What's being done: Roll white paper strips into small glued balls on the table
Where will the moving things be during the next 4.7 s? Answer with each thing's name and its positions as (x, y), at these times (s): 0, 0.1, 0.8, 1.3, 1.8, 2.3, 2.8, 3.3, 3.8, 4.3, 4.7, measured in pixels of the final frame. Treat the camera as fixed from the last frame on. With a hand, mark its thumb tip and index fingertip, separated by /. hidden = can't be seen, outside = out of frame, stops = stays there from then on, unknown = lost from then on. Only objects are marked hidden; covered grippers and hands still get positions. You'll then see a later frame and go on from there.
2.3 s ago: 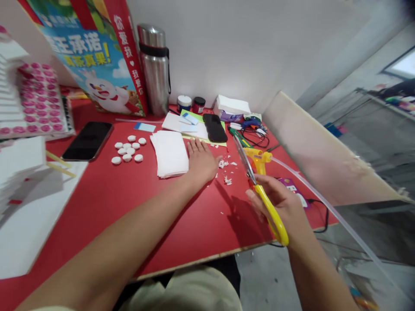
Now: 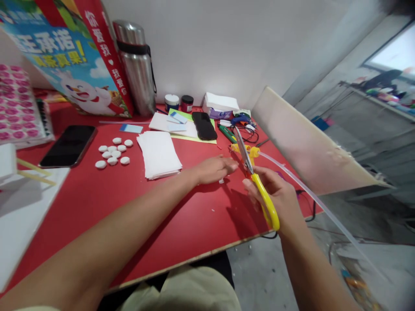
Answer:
scissors with yellow and red handles: (252, 173) (252, 172) (260, 171) (251, 177) (222, 171) (231, 173) stops
white paper sheet: (161, 155) (161, 155) (161, 155) (161, 155) (161, 155) (161, 155) (161, 155) (158, 150) (169, 150) (175, 165) (178, 165)
bunch of white paper scraps: (222, 180) hidden hidden hidden (187, 201) hidden hidden hidden hidden hidden hidden
left hand: (237, 167)/(240, 172) (241, 173)/(244, 181) (267, 209)/(264, 198) (280, 284)/(270, 290) (169, 155)/(184, 159) (141, 144)/(168, 146) (119, 136)/(131, 135) (140, 146)/(147, 152) (141, 141)/(136, 132) (164, 163)/(159, 145) (161, 159)/(162, 159)
right hand: (240, 182)/(247, 170) (240, 182)/(247, 169) (246, 182)/(253, 165) (238, 187)/(242, 169) (225, 177)/(226, 164) (180, 225)/(175, 200) (238, 233)/(232, 220) (159, 168)/(162, 163) (187, 136)/(189, 141) (196, 126)/(183, 144) (181, 157)/(177, 148)

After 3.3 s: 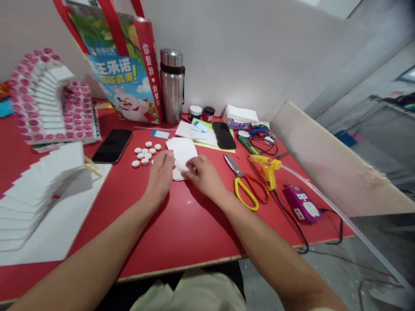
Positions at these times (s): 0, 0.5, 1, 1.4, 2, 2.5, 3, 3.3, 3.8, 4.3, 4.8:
white paper sheet: (184, 156) (197, 158) (201, 172) (203, 171) (200, 174) (195, 174) (198, 178) (198, 178) (197, 173) (199, 174) (201, 184)
left hand: (171, 152)/(175, 157) (175, 148)/(169, 139) (192, 169)/(187, 152) (190, 165)/(189, 165) (180, 162)/(184, 158) (183, 162)/(183, 160) (185, 164)/(185, 162) (186, 165)/(186, 162) (183, 159)/(184, 157) (178, 161)/(186, 159) (188, 165)/(190, 163)
right hand: (183, 172)/(186, 168) (215, 146)/(215, 151) (224, 139)/(209, 153) (208, 164)/(202, 156) (203, 163)/(199, 157) (212, 150)/(212, 156) (218, 146)/(219, 158) (208, 153)/(210, 157) (202, 164)/(196, 155) (204, 162)/(197, 156) (197, 167)/(194, 169)

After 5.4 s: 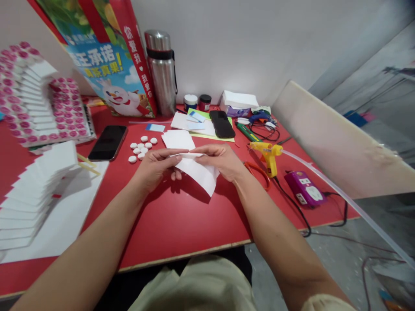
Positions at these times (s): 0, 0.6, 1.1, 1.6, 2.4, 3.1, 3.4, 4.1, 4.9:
white paper sheet: (199, 171) (203, 170) (204, 173) (201, 171) (207, 178) (209, 178) (205, 178) (217, 176) (189, 164)
left hand: (184, 159)/(188, 153) (183, 158)/(187, 153) (189, 164)/(191, 158) (182, 157)/(184, 153) (192, 169)/(192, 162) (191, 163)/(191, 163) (188, 162)/(186, 169) (205, 169)/(217, 159) (186, 163)/(184, 167)
right hand: (196, 161)/(192, 153) (206, 153)/(196, 154) (197, 168)/(188, 162) (203, 172)/(193, 162) (188, 163)/(194, 172) (186, 159)/(191, 172) (182, 160)/(189, 173) (194, 150)/(196, 160) (186, 165)/(189, 171)

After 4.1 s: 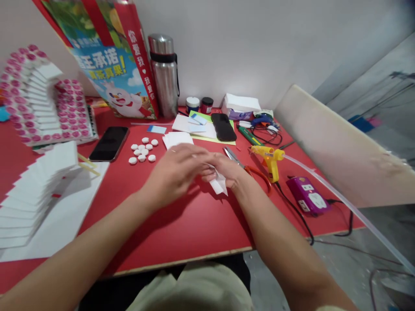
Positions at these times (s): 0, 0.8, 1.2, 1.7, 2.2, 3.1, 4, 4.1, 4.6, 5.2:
white paper sheet: (217, 180) (189, 167) (192, 164) (190, 169) (187, 169) (186, 169) (198, 177) (198, 177) (194, 174) (195, 179)
left hand: (204, 173)/(217, 163) (186, 166)/(183, 169) (188, 169)/(195, 162) (183, 170)/(184, 178) (182, 165)/(186, 165) (183, 164)/(182, 172) (185, 164)/(190, 156) (184, 164)/(191, 155) (185, 162)/(193, 159) (183, 160)/(192, 157)
right hand: (193, 153)/(195, 163) (186, 168)/(189, 174) (192, 166)/(195, 170) (187, 171)/(191, 176) (189, 167)/(193, 172) (187, 166)/(192, 174) (186, 159)/(188, 163) stops

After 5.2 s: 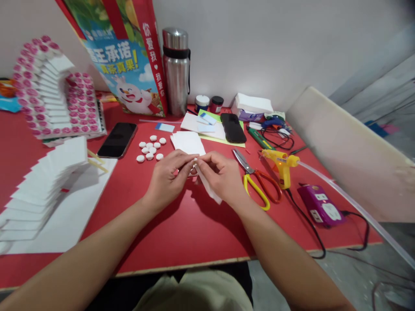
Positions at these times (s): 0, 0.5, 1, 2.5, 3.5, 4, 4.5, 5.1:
white paper sheet: (206, 182) (209, 183) (208, 182) (210, 185) (212, 181) (202, 169) (203, 177) (206, 178)

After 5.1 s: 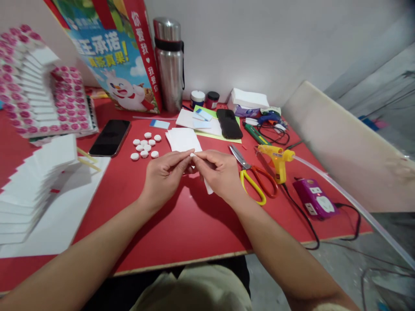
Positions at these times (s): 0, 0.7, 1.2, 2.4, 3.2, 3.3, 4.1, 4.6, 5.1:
white paper sheet: (202, 175) (201, 171) (200, 161) (197, 160) (206, 168) (206, 168) (193, 158) stops
right hand: (194, 157)/(185, 163) (191, 158)/(186, 154) (191, 158)/(194, 160) (191, 157)/(192, 161) (198, 151)/(190, 161) (198, 149)/(190, 159) (193, 158)/(195, 166) (196, 157)/(195, 168) (193, 161)/(193, 167)

